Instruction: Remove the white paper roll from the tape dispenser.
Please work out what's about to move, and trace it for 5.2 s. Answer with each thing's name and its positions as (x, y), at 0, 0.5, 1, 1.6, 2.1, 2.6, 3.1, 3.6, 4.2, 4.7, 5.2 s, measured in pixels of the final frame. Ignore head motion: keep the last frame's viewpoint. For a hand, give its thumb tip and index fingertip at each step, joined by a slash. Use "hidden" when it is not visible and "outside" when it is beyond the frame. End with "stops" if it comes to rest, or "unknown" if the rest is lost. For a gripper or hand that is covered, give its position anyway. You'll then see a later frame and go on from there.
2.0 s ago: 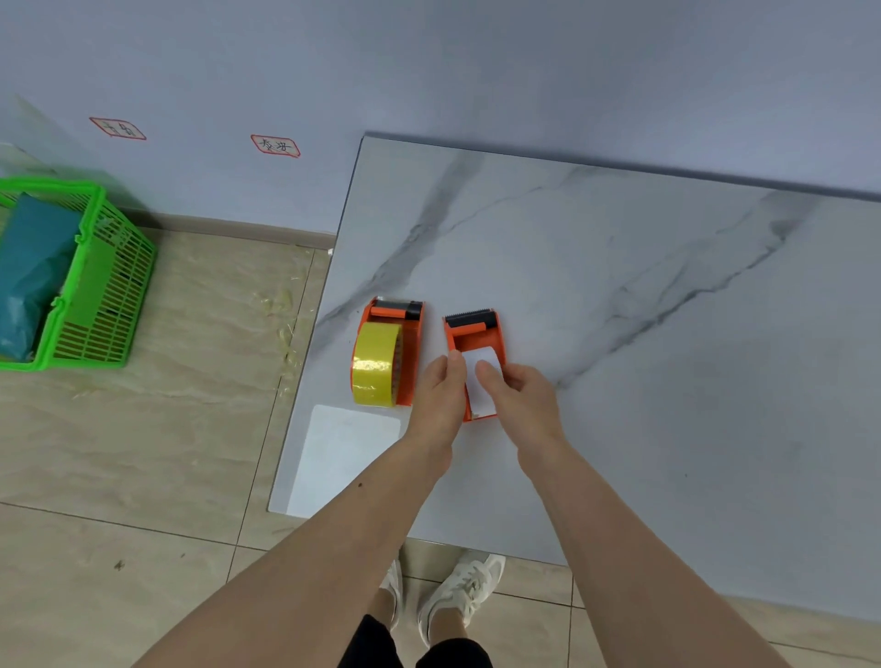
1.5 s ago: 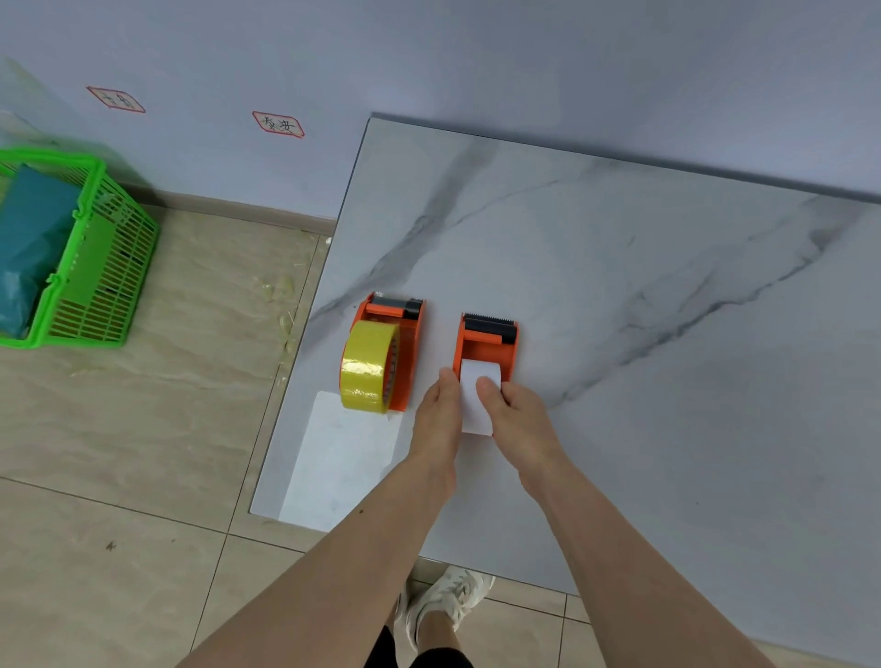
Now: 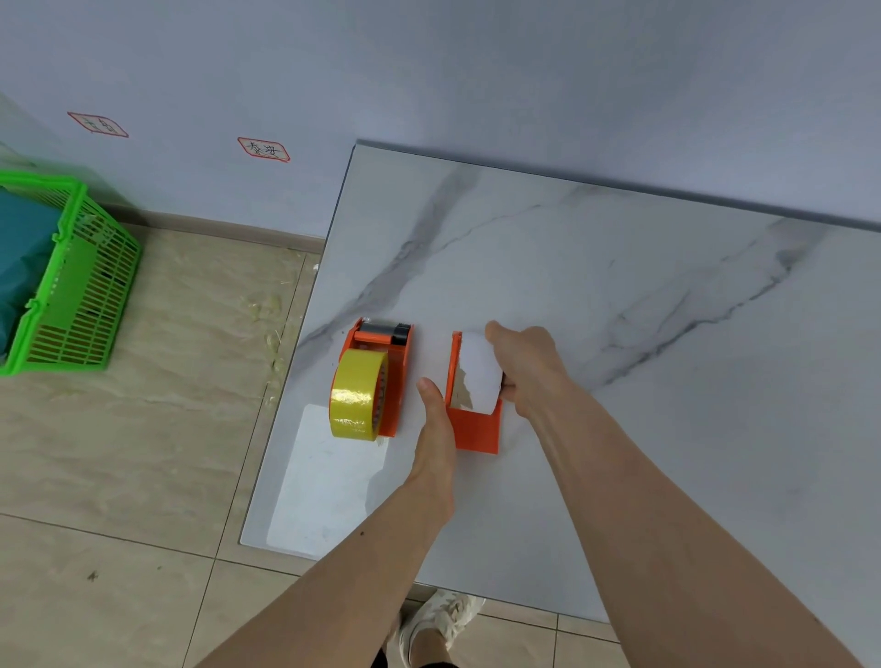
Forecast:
orange tape dispenser: (474, 401) (473, 403) (476, 393) (480, 394) (489, 392) stops
white paper roll: (478, 372) (481, 375) (514, 381) (535, 383) (592, 335) (755, 366) outside outside outside outside outside
left hand: (426, 369)/(445, 386) (457, 359)/(470, 372) (461, 351)/(470, 365) (461, 346)/(463, 359) (564, 277)/(495, 250) (827, 295)/(715, 262) outside outside outside outside outside
right hand: (489, 329)/(489, 346) (497, 331)/(496, 348) (532, 353)/(533, 362) (559, 354)/(557, 370) (620, 324)/(605, 351) (808, 332)/(761, 337) outside outside outside outside outside

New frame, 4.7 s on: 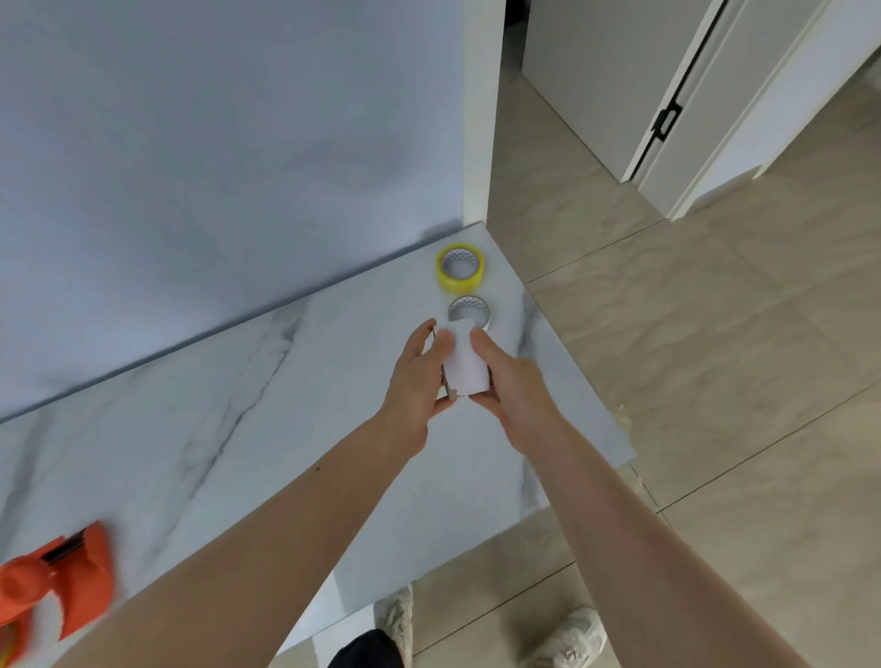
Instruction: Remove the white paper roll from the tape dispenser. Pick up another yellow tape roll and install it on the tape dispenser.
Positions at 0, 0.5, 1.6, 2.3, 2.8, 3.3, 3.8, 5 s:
white paper roll: (463, 358) (528, 336) (506, 296) stops
yellow tape roll: (460, 267) (460, 267) (460, 267) (460, 267) (459, 266) (455, 259) (436, 274) (358, 539)
left hand: (446, 328)/(438, 317) (511, 297)/(508, 316) (512, 301)/(511, 300) (493, 287)/(493, 291) (428, 253)/(434, 273) (421, 258)/(436, 260) (415, 289)/(424, 286) (326, 543)/(315, 537)
right hand: (468, 330)/(460, 351) (531, 313)/(543, 334) (519, 308)/(503, 278) (502, 277)/(495, 261) (465, 250)/(468, 253) (460, 246)/(461, 245) (451, 264)/(443, 259) (317, 510)/(330, 531)

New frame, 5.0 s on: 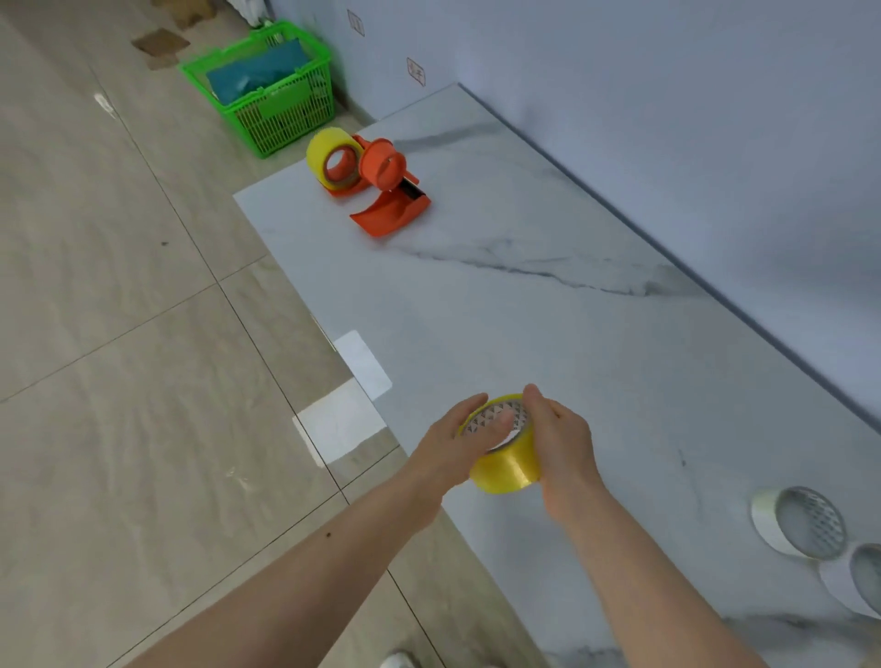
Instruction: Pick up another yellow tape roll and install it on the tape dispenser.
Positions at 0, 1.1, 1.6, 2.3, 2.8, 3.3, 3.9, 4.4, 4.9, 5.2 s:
orange tape dispenser: (390, 193) (390, 193) (389, 214) (391, 230) (393, 243) (407, 241) (410, 246) (412, 247) (399, 254) (400, 257)
yellow tape roll: (502, 442) (395, 190) (397, 175) (389, 177) (385, 175) (386, 182) (382, 192) (382, 192) (373, 191) (373, 190)
left hand: (512, 411)/(494, 392) (366, 142)/(386, 192) (362, 111)/(374, 120) (383, 119)/(399, 142) (386, 133)/(398, 145) (379, 154)/(396, 162) (374, 169)/(388, 171) (376, 166)/(386, 162) (380, 168)/(389, 177) (383, 169)/(390, 180)
right hand: (525, 387)/(506, 408) (395, 156)/(414, 172) (401, 141)/(418, 163) (397, 147)/(408, 167) (399, 143)/(416, 162) (392, 171)/(406, 176) (388, 184)/(406, 198) (391, 186)/(405, 202) (406, 190)/(407, 194) (404, 198)/(398, 204)

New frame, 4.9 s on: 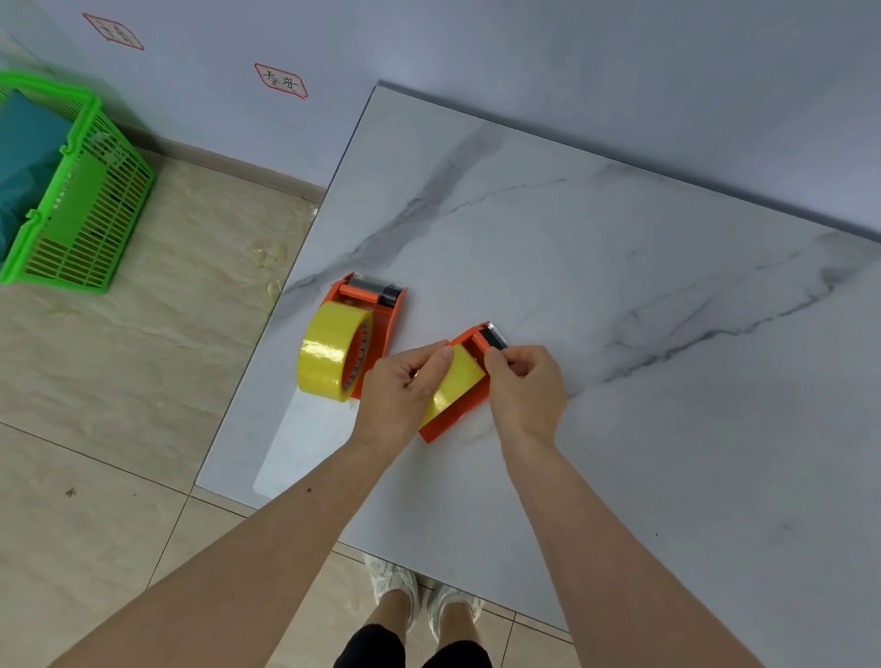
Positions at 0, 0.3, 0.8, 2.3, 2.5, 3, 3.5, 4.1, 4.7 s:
orange tape dispenser: (461, 383) (461, 382) (458, 383) (475, 386) (483, 385) (486, 390) (486, 395) stops
yellow tape roll: (450, 383) (450, 381) (448, 377) (460, 383) (461, 392) (467, 395) (466, 400) stops
left hand: (446, 347)/(458, 344) (451, 347)/(464, 350) (466, 346)/(456, 329) (469, 373)/(478, 349) (482, 367)/(473, 354) (496, 362)/(466, 350) (508, 377)/(460, 382) (505, 419)/(470, 372) (492, 408)/(463, 372)
right hand: (491, 346)/(496, 351) (487, 354)/(474, 359) (487, 363)/(487, 371) (491, 373)/(483, 381) (491, 389)/(484, 402) (501, 395)/(492, 406) (519, 392)/(514, 393) (545, 370)/(540, 374) (564, 326)/(540, 360)

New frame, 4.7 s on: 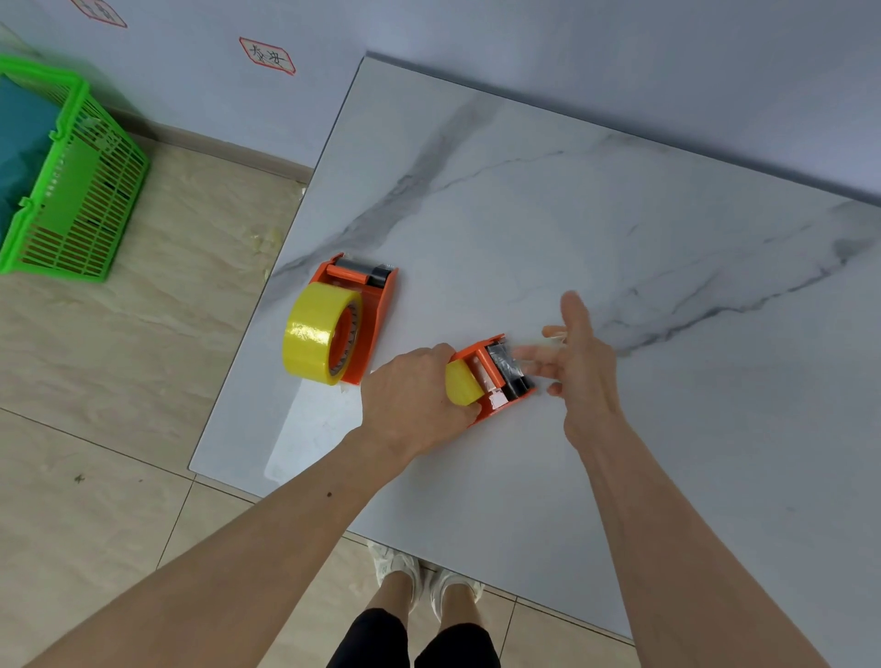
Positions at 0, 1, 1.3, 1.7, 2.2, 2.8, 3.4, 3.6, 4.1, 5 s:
orange tape dispenser: (482, 380) (474, 380) (477, 374) (466, 370) (471, 353) (469, 307) (463, 300) (449, 296) (445, 294) (424, 326)
yellow tape roll: (460, 384) (450, 391) (453, 385) (430, 385) (429, 395) (435, 353) (433, 342) (424, 335) (430, 330) (416, 355)
left hand: (484, 390)/(455, 353) (479, 407)/(441, 357) (487, 405)/(447, 352) (458, 400)/(439, 357) (446, 381)/(431, 340) (451, 313)/(423, 298) (456, 295)/(415, 284) (452, 279)/(413, 280) (476, 267)/(435, 278) (410, 387)/(397, 336)
right hand: (559, 303)/(534, 340) (590, 291)/(612, 274) (602, 274)/(625, 256) (606, 264)/(635, 249) (574, 298)/(601, 279) (481, 352)/(478, 350) (475, 356)/(474, 358) (504, 330)/(453, 345) (468, 360)/(452, 366) (419, 388)/(400, 382)

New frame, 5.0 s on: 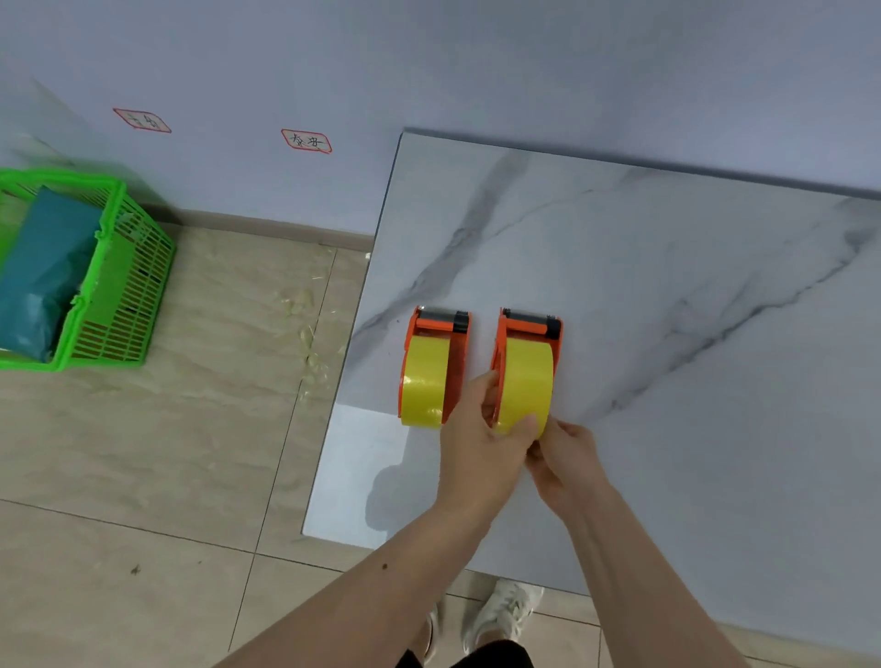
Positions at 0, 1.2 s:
left hand: (534, 418)/(512, 373) (520, 433)/(502, 398)
right hand: (522, 418)/(505, 416) (507, 433)/(507, 428)

